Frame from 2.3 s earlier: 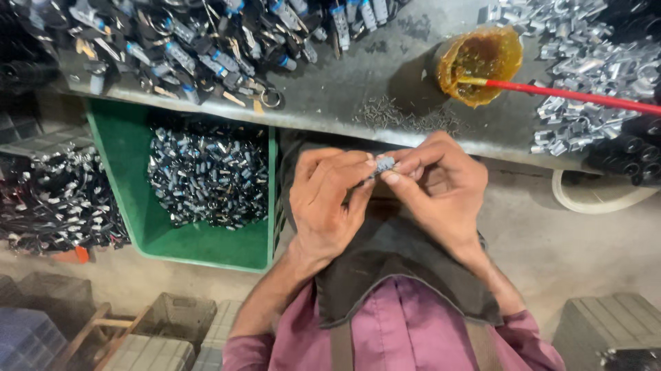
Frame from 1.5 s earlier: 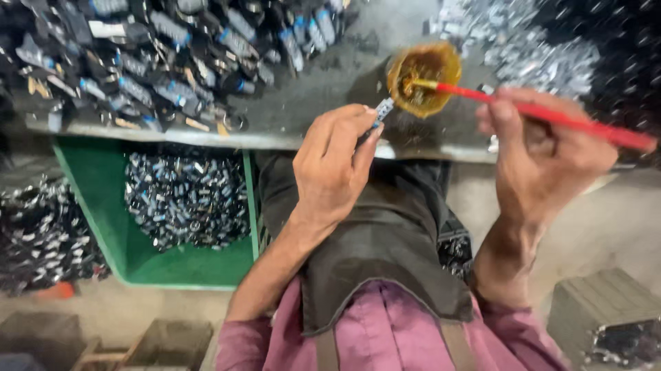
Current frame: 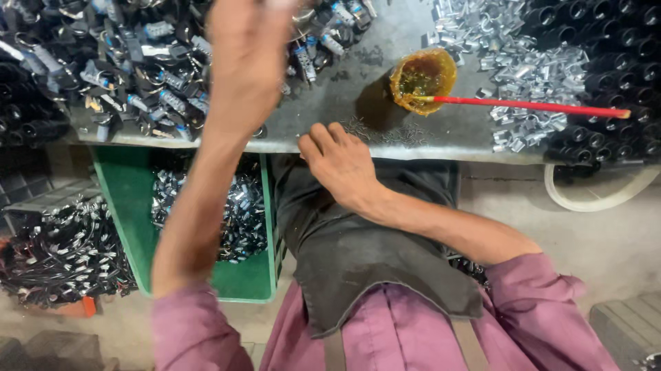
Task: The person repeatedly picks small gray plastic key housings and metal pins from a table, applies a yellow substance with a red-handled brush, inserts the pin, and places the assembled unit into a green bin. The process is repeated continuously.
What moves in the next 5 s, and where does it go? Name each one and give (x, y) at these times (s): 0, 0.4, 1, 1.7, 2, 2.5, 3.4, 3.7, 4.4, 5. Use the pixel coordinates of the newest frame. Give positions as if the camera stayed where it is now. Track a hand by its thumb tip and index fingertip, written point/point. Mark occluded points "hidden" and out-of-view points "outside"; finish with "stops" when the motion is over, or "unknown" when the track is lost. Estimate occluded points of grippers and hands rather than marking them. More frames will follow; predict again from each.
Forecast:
red-handled brush: (522, 104) (522, 104) (522, 104) (535, 133) (514, 114) (511, 117) (511, 117) (511, 117) (531, 131) (509, 122)
gray key housing: (277, 4) (325, 170) (354, 180) (393, 117) hidden hidden hidden hidden hidden hidden
gray key housing: hidden hidden hidden hidden hidden (318, 26) (352, 172) (361, 180) (395, 117) hidden
left hand: (266, 6)/outside (320, 177)/(327, 162) (342, 188)/(358, 175) (372, 127)/(388, 124) (286, 171)/(277, 160) (312, 41)/(310, 26) (343, 183)/(350, 174) (349, 188)/(361, 179) (375, 128)/(391, 123) (339, 74)/(317, 69)
right hand: (306, 156)/(307, 146) (346, 181)/(355, 175) (362, 191)/(373, 178) (530, 124)/(525, 125) (480, 124)/(480, 119) (367, 133)/(374, 109) (362, 180)/(368, 173) (367, 193)/(381, 172) (534, 123)/(527, 123) (360, 164)/(359, 138)

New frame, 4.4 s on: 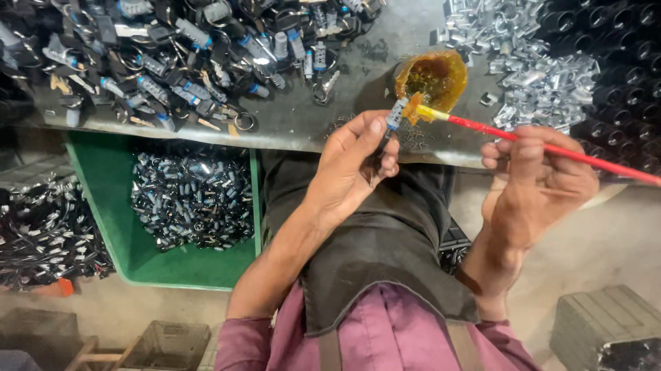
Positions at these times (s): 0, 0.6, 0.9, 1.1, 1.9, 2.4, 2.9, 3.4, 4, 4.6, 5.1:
red-handled brush: (537, 144) (518, 135) (518, 135) (518, 135) (518, 135) (518, 135) (518, 135) (518, 135) (518, 135) (537, 134) (506, 100)
gray key housing: hidden hidden hidden hidden (308, 172) (334, 150) (342, 162) (349, 170) (369, 170) (392, 122) hidden
left hand: (373, 126)/(391, 121) (337, 64)/(314, 57) (363, 59)/(342, 50) (365, 39)/(362, 32) (338, 175)/(337, 172) (339, 161)/(344, 164) (335, 172)/(342, 160) (342, 177)/(350, 166) (353, 179)/(361, 165) (364, 129)/(384, 126) (241, 163)/(239, 154)
right hand: (538, 132)/(531, 131) (355, 162)/(356, 134) (346, 146)/(352, 134) (339, 154)/(335, 128) (357, 178)/(361, 169) (353, 176)/(353, 169) (354, 173)/(362, 166) (362, 178)/(372, 169) (455, 154)/(484, 124) (506, 131)/(502, 125) (301, 138)/(295, 107)

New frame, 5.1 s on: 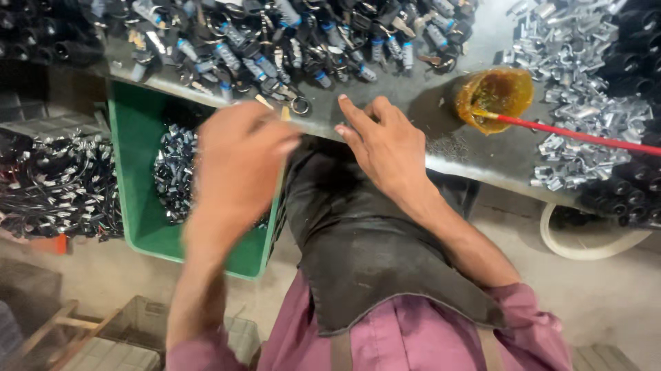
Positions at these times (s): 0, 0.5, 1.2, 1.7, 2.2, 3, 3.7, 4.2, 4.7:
red-handled brush: (570, 133) (570, 133) (570, 133) (570, 133) (570, 133) (570, 133) (570, 133) (590, 167) (510, 92)
gray key housing: hidden hidden (322, 125) (347, 142) (356, 141) (377, 158) (414, 171) (441, 126) hidden
left hand: (288, 147)/(288, 138) (380, 64)/(383, 51) (324, 119)/(339, 124) (346, 152)/(352, 137) (353, 150)/(363, 138) (368, 166)/(380, 154) (394, 180)/(404, 168) (418, 133)/(432, 132) (257, 172)/(245, 167)
right hand: (343, 135)/(345, 104) (359, 149)/(354, 127) (372, 136)/(377, 129) (377, 132)/(383, 126) (383, 133)/(390, 128) (387, 166)/(397, 162) (530, 160)/(555, 136) (603, 164)/(595, 156) (374, 159)/(372, 130)

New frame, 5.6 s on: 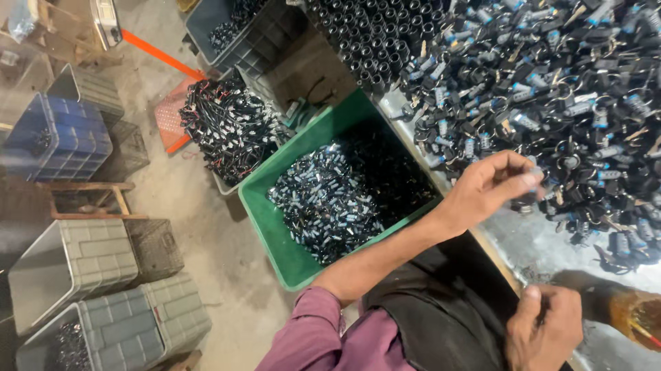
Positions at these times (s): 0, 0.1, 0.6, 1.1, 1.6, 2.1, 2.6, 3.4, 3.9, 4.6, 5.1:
red-handled brush: (654, 341) (654, 341) (654, 341) (654, 341) (654, 341) outside outside outside stops
gray key housing: (534, 177) (537, 188) (544, 312) (524, 328) (520, 343) (593, 339) (581, 311) (500, 294) hidden hidden hidden
gray key housing: hidden hidden hidden hidden hidden hidden hidden hidden hidden (523, 239) (512, 252)
left hand: (536, 181)/(540, 185) (540, 186)/(550, 198) (541, 313)/(554, 306) (511, 330)/(526, 328) (510, 334)/(527, 346) (562, 329)/(568, 333) (560, 299)/(568, 307) (490, 283)/(510, 292) (499, 237)/(496, 226) (528, 212)/(539, 200) (499, 253)/(498, 243)
right hand: (529, 287)/(531, 296) (532, 293)/(537, 303) (563, 332)/(572, 341) (525, 343)/(541, 348) (514, 356)/(539, 364) (590, 348)/(616, 363) outside outside (477, 279)/(493, 262) (508, 322)/(517, 321) (509, 325)/(523, 328)

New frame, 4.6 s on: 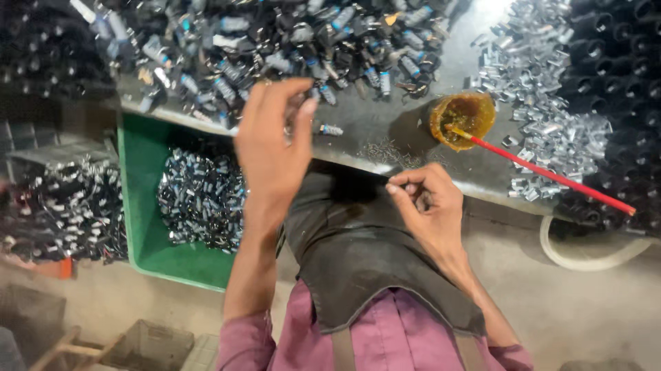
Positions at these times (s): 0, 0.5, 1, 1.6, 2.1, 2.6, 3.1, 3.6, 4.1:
red-handled brush: (543, 172) (543, 172) (543, 172) (554, 161) (566, 180) (546, 147) stops
gray key housing: (329, 130) (333, 147) (375, 182) (425, 155) (430, 146) hidden hidden hidden hidden
gray key housing: (327, 94) (327, 94) (327, 94) (327, 94) (327, 94) (309, 91) (283, 87) (322, 160) (339, 163)
left hand: (314, 102)/(308, 84) (332, 152)/(327, 142) (363, 191)/(374, 182) (408, 165)/(416, 158) (412, 149)/(426, 147) (317, 122)/(323, 108) (285, 88)/(289, 76) (328, 166)/(329, 151) (339, 170)/(350, 160)
right hand: (392, 188)/(397, 182) (389, 195)/(397, 189) (382, 194)/(389, 186) (522, 158)/(528, 154) (549, 171)/(550, 166) (381, 174)/(385, 150) (349, 173)/(349, 141) (360, 153)/(364, 146) (370, 154)/(372, 147)

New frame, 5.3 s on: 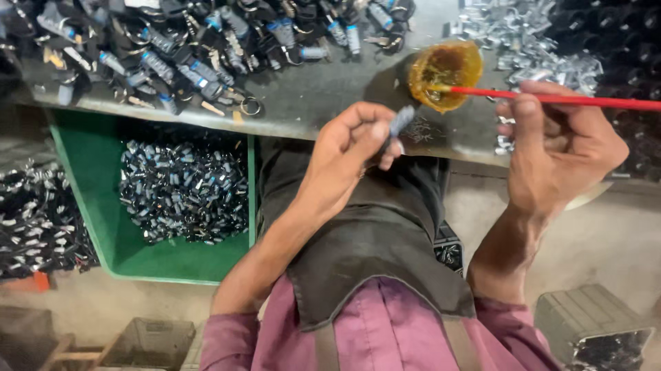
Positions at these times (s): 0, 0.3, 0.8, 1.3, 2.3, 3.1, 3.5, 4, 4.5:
red-handled brush: (547, 98) (557, 128) (536, 126) (536, 126) (536, 126) (551, 134) (540, 133) (539, 72) (539, 72)
gray key housing: (401, 121) (405, 100) hidden hidden hidden hidden hidden hidden hidden
gray key housing: (313, 53) (313, 53) (313, 53) (282, 73) (361, 183) (400, 105) (404, 108) hidden hidden
left hand: (381, 127)/(392, 120) (378, 113)/(393, 109) (246, 170)/(236, 158) (282, 92)/(269, 87) (350, 181)/(366, 171) (380, 117)/(392, 113) (380, 122)/(394, 120) (289, 122)/(294, 97) (355, 47)/(360, 34)
right hand: (533, 103)/(535, 96) (566, 125)/(560, 116) (384, 175)/(382, 151) (327, 149)/(325, 119) (379, 196)/(400, 159) (556, 131)/(543, 126) (553, 128)/(544, 121) (396, 162)/(398, 145) (332, 145)/(337, 110)

